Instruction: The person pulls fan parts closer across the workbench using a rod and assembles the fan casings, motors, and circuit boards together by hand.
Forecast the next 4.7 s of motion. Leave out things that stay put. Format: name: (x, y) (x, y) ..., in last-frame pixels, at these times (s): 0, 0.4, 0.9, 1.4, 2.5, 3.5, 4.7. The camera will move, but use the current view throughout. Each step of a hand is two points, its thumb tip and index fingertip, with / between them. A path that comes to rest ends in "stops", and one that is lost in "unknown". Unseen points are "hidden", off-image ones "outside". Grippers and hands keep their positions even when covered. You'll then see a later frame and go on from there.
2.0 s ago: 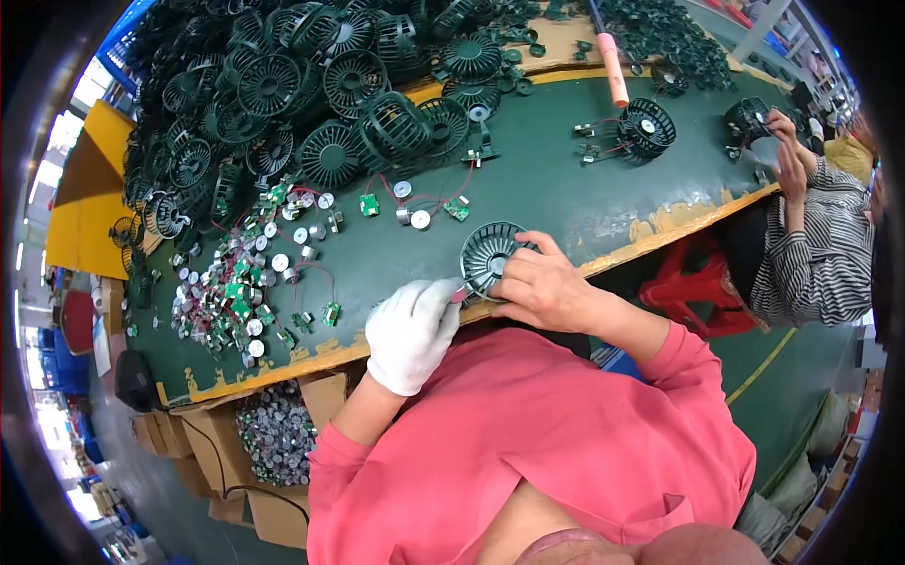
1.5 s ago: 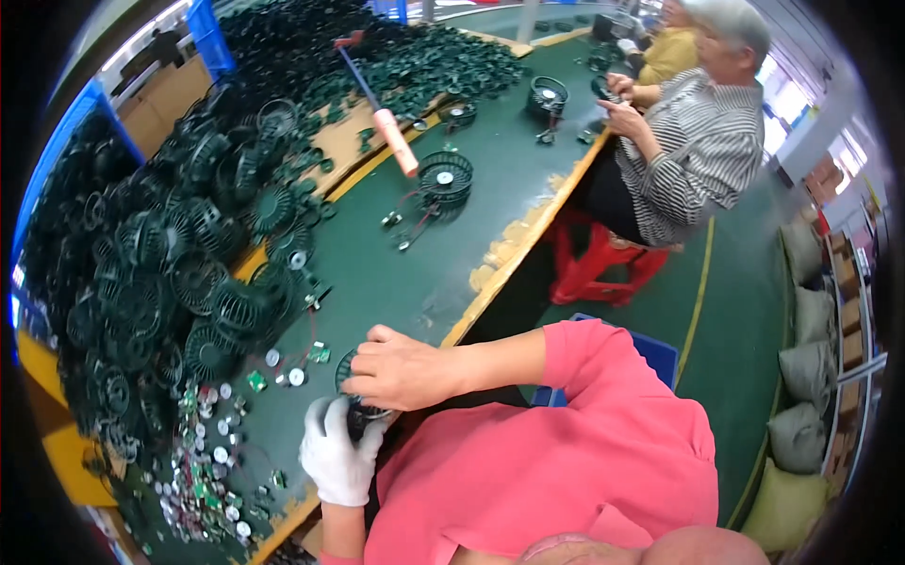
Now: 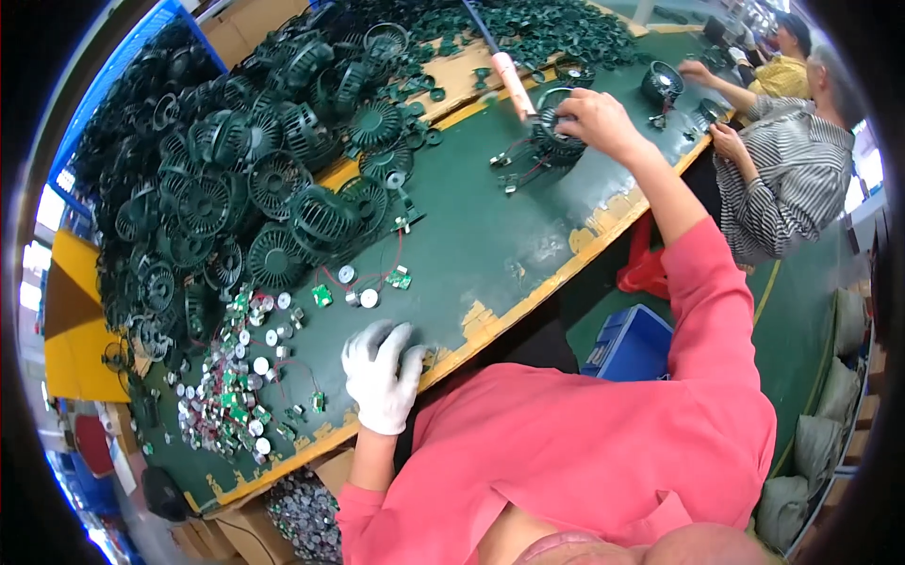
motor with wired circuit board: (369, 298) (369, 298) (369, 298) (394, 280) (395, 287) (398, 297) (458, 252)
motor with wired circuit board: (346, 274) (346, 274) hidden hidden (372, 321) (370, 320) (312, 366)
motor with wired circuit board: (352, 298) (352, 298) (352, 298) (352, 298) (352, 298) (352, 298) (339, 359)
left hand: (416, 352)/(406, 329) (405, 344)/(396, 328) (369, 285)/(367, 280) (381, 288)/(379, 285) (365, 290)/(371, 288) (369, 304)/(371, 300) (278, 348)/(289, 337)
right hand: (561, 130)/(562, 119) (445, 227)/(436, 222) (400, 261)/(393, 260) (403, 294)/(394, 266) (400, 251)/(366, 235) (404, 289)/(393, 289) (339, 346)/(323, 334)

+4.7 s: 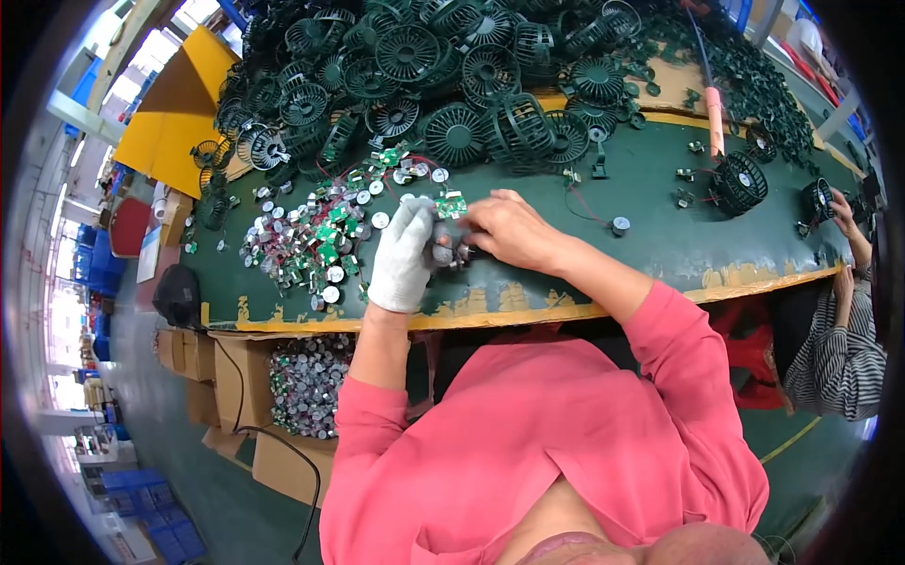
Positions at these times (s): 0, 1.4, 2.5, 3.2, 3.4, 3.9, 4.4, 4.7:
green fan casing: (519, 130) (519, 130) (547, 272) (546, 272) (544, 272) (541, 273) (544, 273) (669, 230)
motor with wired circuit board: (443, 243) (481, 253) (509, 296) hidden hidden hidden (545, 275) (668, 235)
motor with wired circuit board: (464, 253) (465, 234) stops
left hand: (422, 209)/(435, 206) (450, 243)/(481, 237) (506, 296)/(505, 284) (530, 309)/(526, 280) (521, 306)/(521, 286) (520, 310)/(521, 289) (523, 306)/(524, 288) (571, 283)/(581, 252)
right hand: (470, 241)/(461, 223) (521, 224)/(498, 153) (573, 257)/(561, 230) (550, 283)/(544, 266) (549, 288)/(540, 266) (547, 288)/(543, 271) (553, 320)/(541, 280) (661, 283)/(663, 251)

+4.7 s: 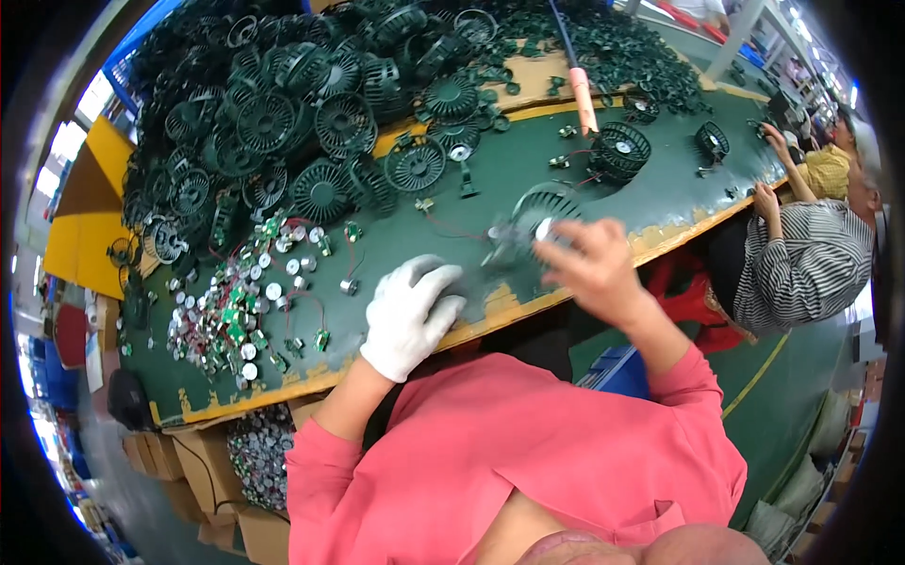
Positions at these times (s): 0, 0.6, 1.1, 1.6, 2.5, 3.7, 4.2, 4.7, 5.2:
green fan casing: (546, 223) (622, 134) stops
green fan casing: (414, 164) (414, 164) (415, 165) (436, 281) (435, 284) (531, 170) stops
green fan casing: (451, 97) (451, 97) (451, 97) (451, 97) (451, 97) (451, 97) (437, 96) (465, 245) (449, 276)
motor with wired circuit board: (498, 233) (451, 258) (399, 287) (396, 330) hidden (537, 168) stops
motor with wired circuit board: (546, 229) (597, 171) (627, 135) stops
motor with wired circuit board: (348, 287) (348, 287) (348, 287) (348, 287) (348, 287) hidden (384, 294) (362, 308) (436, 306)
left hand: (458, 304)/(457, 273) (492, 260)/(491, 241) (399, 298)/(397, 271) (381, 327)/(386, 303) (441, 323)/(428, 280) (353, 298)/(365, 282) (384, 305)/(377, 290) (373, 312)/(354, 302) (430, 315)/(426, 299)
right hand: (554, 276)/(544, 246) (614, 154)/(620, 134) (448, 185)/(438, 172) (487, 286)/(474, 286) (455, 292)/(446, 274) (509, 142)/(501, 120) (441, 128)/(441, 69) (474, 226)/(470, 218) (453, 287)/(442, 263)

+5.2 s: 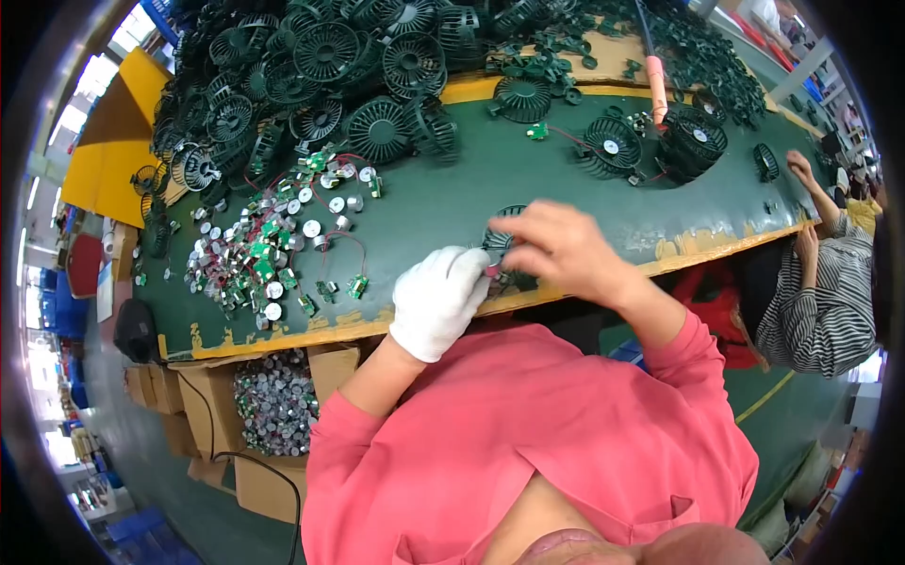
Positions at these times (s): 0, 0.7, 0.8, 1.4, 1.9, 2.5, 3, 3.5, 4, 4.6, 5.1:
green fan casing: (512, 240) (518, 245) (516, 245) (569, 183) (618, 139) stops
green fan casing: (522, 97) (522, 97) (522, 97) (522, 97) (522, 97) (544, 58) (518, 176) (512, 225) (526, 238) (529, 226) (509, 240)
motor with wired circuit board: (491, 268) hidden hidden hidden hidden (620, 140) stops
motor with wired circuit board: hidden hidden hidden hidden hidden hidden hidden hidden (324, 138) (487, 245) (513, 245)
left hand: (482, 278)/(484, 261) (492, 279)/(492, 259) (488, 279)/(488, 259) (479, 283)/(481, 256) (483, 284)/(483, 258) (489, 279)/(486, 255) (385, 243)/(374, 220) (338, 229)/(339, 211) (258, 205)/(248, 183) (500, 267)/(474, 218) (481, 274)/(485, 243)
right hand: (512, 252)/(506, 225) (526, 262)/(516, 239) (523, 263)/(513, 239) (570, 207)/(569, 186) (571, 118)/(566, 102) (556, 82)/(566, 39) (549, 155)/(520, 149) (502, 206)/(493, 183) (505, 208)/(488, 191) (493, 288)/(486, 246) (518, 259)/(515, 239)

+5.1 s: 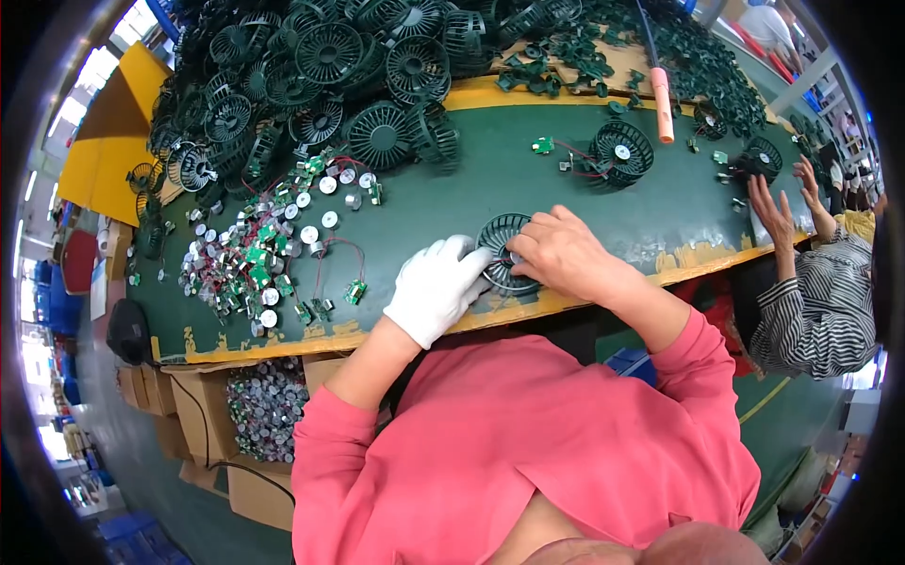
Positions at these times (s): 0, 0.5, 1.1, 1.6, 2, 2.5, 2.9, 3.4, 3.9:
green fan casing: (618, 161) (618, 161) (618, 161) (646, 175) (747, 168) stops
green fan casing: (621, 150) (621, 150) (621, 150) (651, 167) (748, 164) stops
green fan casing: (512, 254) (505, 255) (640, 124) (657, 160) (750, 159) stops
green fan casing: (434, 137) (434, 137) (434, 137) (434, 137) (434, 137) (438, 133) (504, 237) (520, 244) (513, 248)
motor with wired circuit board: (515, 258) (576, 194) (634, 130) (678, 138) (712, 147) (752, 160) (752, 160) (752, 160) hidden
motor with wired circuit board: hidden hidden hidden hidden (308, 241) (370, 178) (301, 249) (483, 261) hidden
left hand: (481, 286)/(486, 255) (488, 291)/(487, 265) (364, 262)/(357, 240) (301, 252)/(294, 242) (315, 262)/(309, 252) (365, 186)/(352, 179) (294, 252)/(301, 233) (500, 282)/(480, 233) (488, 277)/(490, 247)
right hand: (517, 272)/(515, 251) (513, 270)/(504, 249) (624, 146)/(625, 125) (643, 199)/(653, 162) (686, 143)/(700, 117) (434, 160)/(448, 144) (544, 259)/(526, 249) (497, 308)/(485, 264) (515, 262)/(521, 245)

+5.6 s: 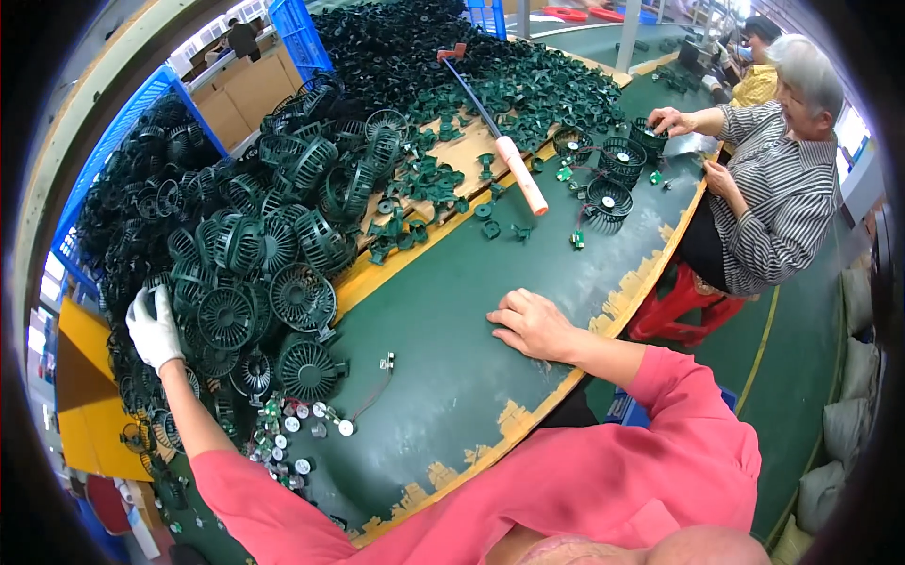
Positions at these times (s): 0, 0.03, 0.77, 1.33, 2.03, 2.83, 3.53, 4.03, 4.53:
green fan casing: hidden hidden hidden (465, 279) (436, 352) (445, 371) (485, 385) (460, 409) (451, 422)
green fan casing: (307, 371) (307, 371) (307, 371) (307, 371) (367, 379) (364, 360) stops
bunch of green fan casings: (240, 268) (242, 269) (288, 253) (344, 260) (340, 324) stops
motor with wired circuit board: (345, 427) (345, 427) (345, 427) (345, 427) (345, 427) (345, 427) (413, 415) (409, 454) (439, 455)
left hand: (161, 290)/(144, 290) (162, 286)/(144, 286) (233, 269)/(227, 267) (278, 284)/(259, 271) (385, 423)/(372, 401) (389, 400)/(390, 386) (425, 439)/(403, 420) (416, 464)/(407, 439) (467, 462)/(425, 427)
right hand: (498, 333)/(492, 317) (499, 334)/(494, 319) (500, 335)/(494, 320) (496, 330)/(494, 318) (477, 357)/(457, 350) (486, 375)/(472, 376) (501, 425)/(483, 402) (477, 444)/(457, 424) (465, 463)/(442, 450)

